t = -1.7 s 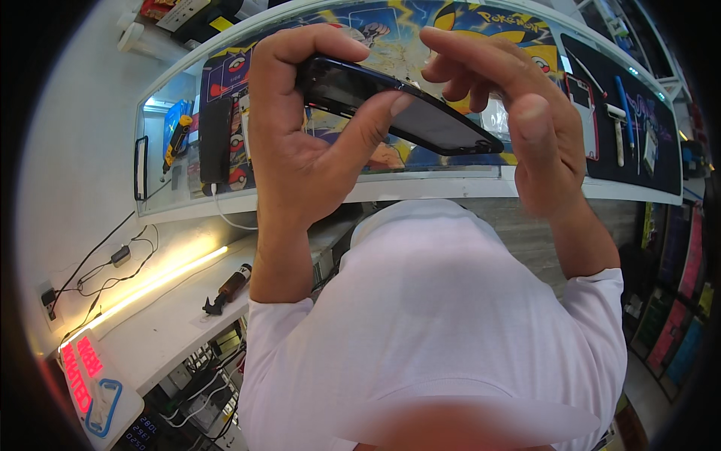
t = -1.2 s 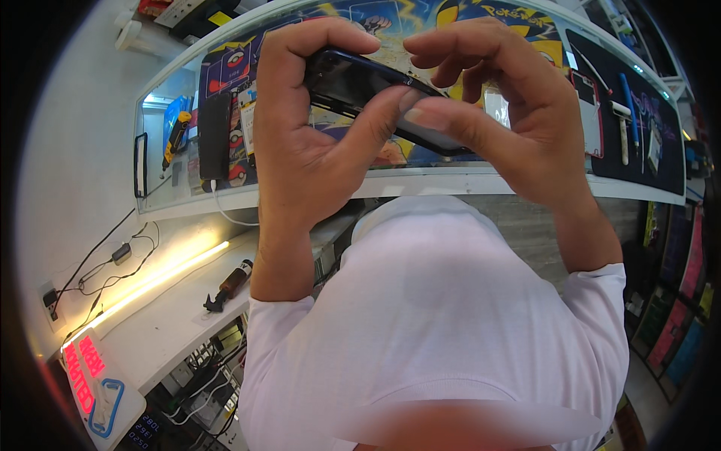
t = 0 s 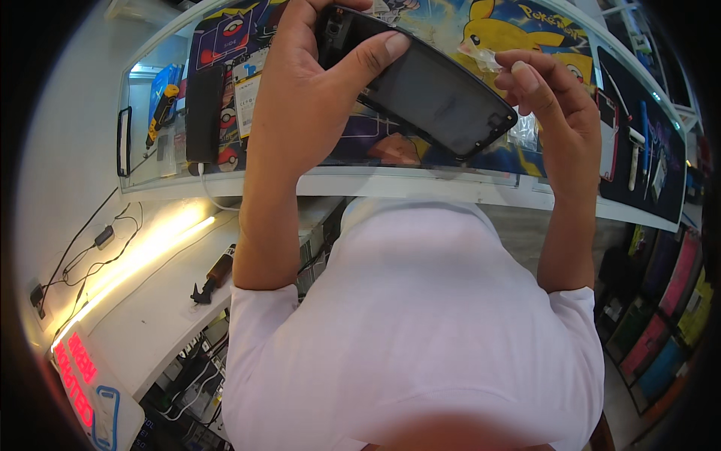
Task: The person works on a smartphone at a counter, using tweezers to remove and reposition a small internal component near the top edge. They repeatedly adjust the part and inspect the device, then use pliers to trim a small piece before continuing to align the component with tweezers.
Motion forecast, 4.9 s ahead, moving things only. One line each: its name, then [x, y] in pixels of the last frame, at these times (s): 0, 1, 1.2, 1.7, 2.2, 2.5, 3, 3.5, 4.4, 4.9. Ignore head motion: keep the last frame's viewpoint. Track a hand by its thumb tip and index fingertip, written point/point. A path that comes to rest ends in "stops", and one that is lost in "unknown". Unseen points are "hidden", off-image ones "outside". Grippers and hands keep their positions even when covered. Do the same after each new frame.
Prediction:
black phone back cover: [419, 86] [354, 37] [302, 22] [278, 30] [328, 37] [342, 29] [356, 32] [473, 57] [415, 32] [405, 37]
left hand: [396, 30]/outside [292, 34]/[289, 25] [236, 44]/[243, 32] [221, 64]/[229, 48] [261, 53]/[269, 38] [280, 51]/[279, 36] [274, 64]/[295, 43] [355, 48]/[384, 19] [353, 48]/[334, 32] [359, 53]/[333, 42]
right hand: [524, 73]/[501, 58] outside/[481, 10] [509, 73]/[504, 60] [441, 100]/[444, 93] [424, 94]/[431, 88] [442, 85]/[442, 76] [461, 86]/[447, 53] [438, 93]/[435, 78] [447, 89]/[442, 75] [427, 95]/[409, 78]

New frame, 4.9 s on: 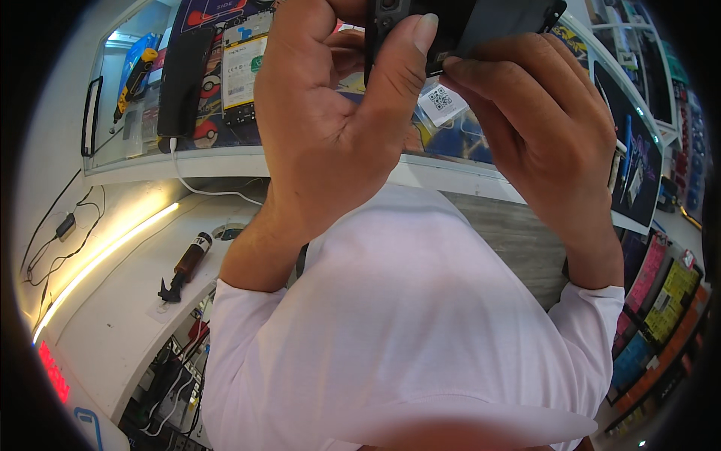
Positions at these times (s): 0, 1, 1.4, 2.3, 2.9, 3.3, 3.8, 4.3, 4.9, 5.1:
black phone back cover: [467, 25] [485, 41] [483, 38] [493, 30] [519, 19] [533, 16] [537, 10] [542, 8] [555, 10] [565, 12]
left hand: [412, 28]/[384, 10] [457, 39]/[422, 18] [439, 32]/[413, 11] outside outside outside outside [485, 4]/outside outside [496, 8]/outside
right hand: [460, 87]/[454, 67] [477, 98]/[481, 86] [467, 99]/[467, 80] [473, 79]/[474, 56] [506, 87]/[509, 58] [489, 87]/[496, 58] [496, 77]/[504, 57] [500, 70]/[510, 62] [515, 88]/[508, 58] [520, 89]/[513, 61]

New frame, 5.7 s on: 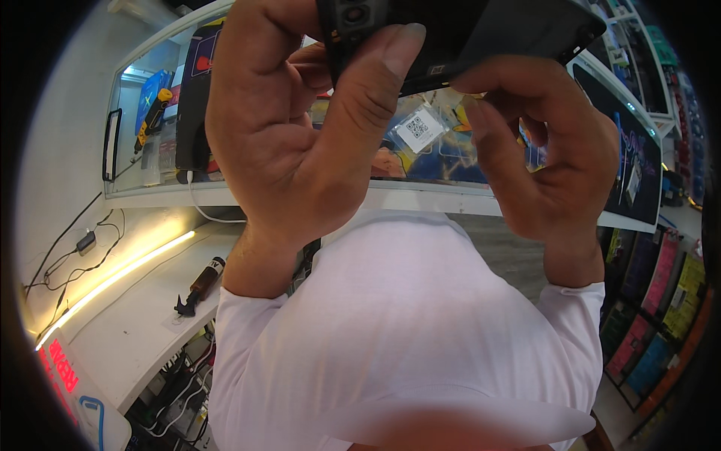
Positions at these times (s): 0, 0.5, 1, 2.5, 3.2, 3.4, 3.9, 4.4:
black phone back cover: [464, 32] [482, 31] [505, 32] [560, 9] hidden hidden hidden hidden
left hand: [405, 37]/[331, 13] outside outside unknown
right hand: [477, 109]/[467, 77] [466, 105]/[460, 83] [506, 89]/[501, 49] [561, 118]/[585, 85] unknown

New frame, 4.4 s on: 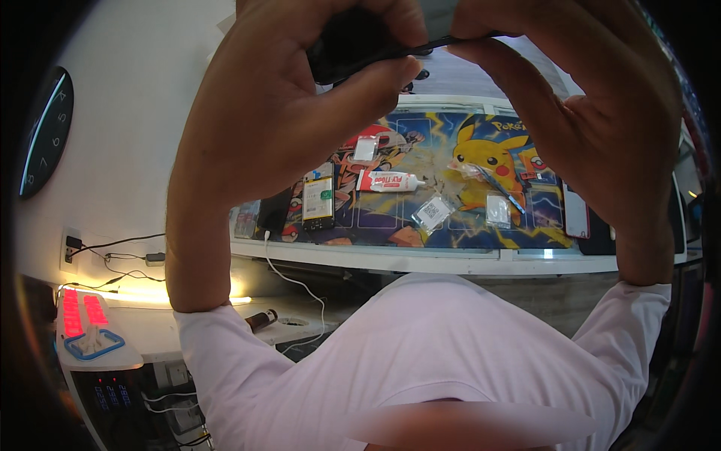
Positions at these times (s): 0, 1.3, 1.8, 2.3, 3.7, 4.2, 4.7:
black phone back cover: [434, 27] [439, 35] [440, 32] [440, 34] [456, 77] [444, 57] [446, 57]
left hand: [404, 76]/[401, 43] [410, 74]/[394, 46] [406, 72]/[404, 41] [408, 77]/[405, 48] [412, 116]/[416, 108] [407, 99]/[404, 51] [393, 114]/[395, 58]

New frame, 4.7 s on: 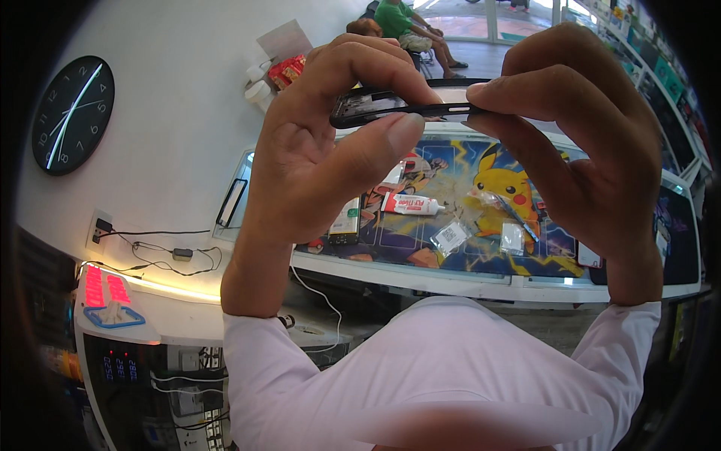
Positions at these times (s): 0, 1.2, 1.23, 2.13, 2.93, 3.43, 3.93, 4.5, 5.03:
black phone back cover: [448, 99] [452, 87] [455, 88] [477, 120] [458, 156] [416, 178] [366, 177] [358, 168] [375, 155]
blue metal tweezers: [517, 219] [517, 219] [517, 219] [517, 219] [517, 219] [517, 219] [517, 219] [551, 193] [555, 206]
tiny gold side button: hidden hidden hidden [472, 177] hidden hidden hidden [491, 239] [491, 239]
left hand: [402, 149]/[407, 99] [407, 151]/[404, 121] [406, 152]/[404, 127] [424, 163]/[409, 161] [412, 159]/[411, 152] [394, 169]/[394, 164] [333, 195]/[334, 190] [328, 187]/[331, 184] [346, 171]/[349, 171]
right hand: [494, 123]/[487, 95] [492, 141]/[478, 122] [491, 147]/[477, 128] [499, 195]/[472, 176] [482, 199]/[464, 183] [499, 165]/[509, 150] [500, 241]/[501, 229] [553, 206]/[554, 201] [546, 237]/[548, 226]

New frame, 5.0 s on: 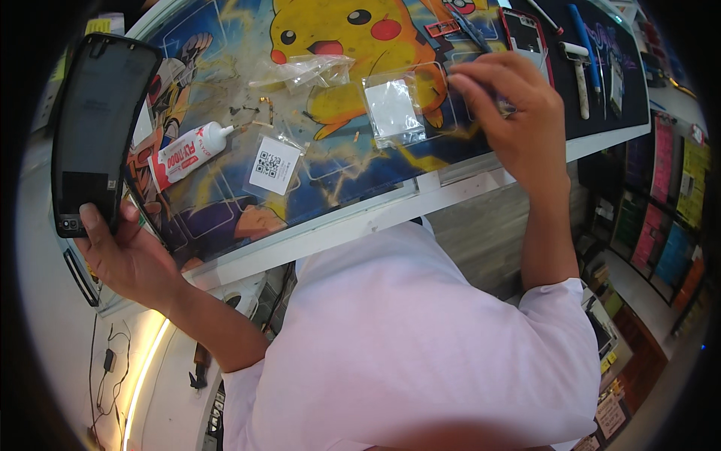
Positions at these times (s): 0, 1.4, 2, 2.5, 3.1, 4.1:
black phone back cover: [99, 133] [163, 152] [145, 170] [147, 180] [145, 213] [131, 228]
tiny gold side button: [356, 136] [370, 115] [271, 137] [250, 160] [226, 175] [229, 170]
left hand: [83, 214]/[90, 192] [132, 212]/[118, 184] [120, 224]/[111, 203] [128, 231]/[114, 205] [136, 245]/[121, 219] [146, 242]/[130, 240]
right hand: [461, 86]/[461, 66] [338, 168]/[323, 138] [261, 179]/[235, 176] [241, 194]/[205, 206] [212, 206]/[180, 222] [226, 202]/[185, 209]

